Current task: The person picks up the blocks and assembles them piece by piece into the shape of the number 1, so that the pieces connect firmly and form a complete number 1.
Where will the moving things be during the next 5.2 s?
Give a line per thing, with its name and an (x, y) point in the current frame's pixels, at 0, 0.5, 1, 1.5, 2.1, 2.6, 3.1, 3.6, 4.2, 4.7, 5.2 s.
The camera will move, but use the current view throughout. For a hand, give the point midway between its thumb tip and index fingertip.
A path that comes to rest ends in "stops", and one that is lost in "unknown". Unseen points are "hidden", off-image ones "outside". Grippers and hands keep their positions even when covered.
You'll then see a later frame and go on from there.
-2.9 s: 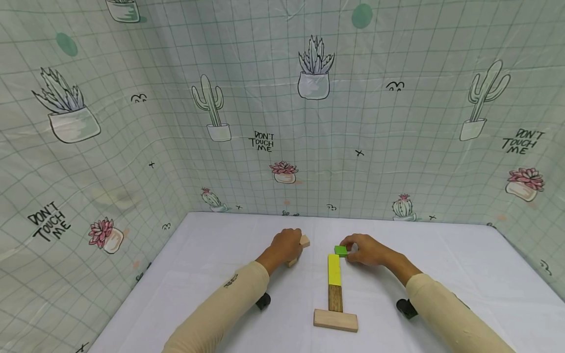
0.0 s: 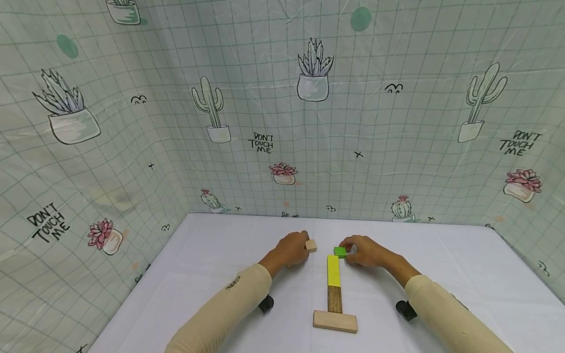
small square light wooden block: (311, 245) (314, 246) (316, 247) (317, 247) (319, 248) (321, 249) (322, 249) stops
left hand: (310, 246) (314, 247) (314, 247) (316, 248) (318, 248) (320, 249) stops

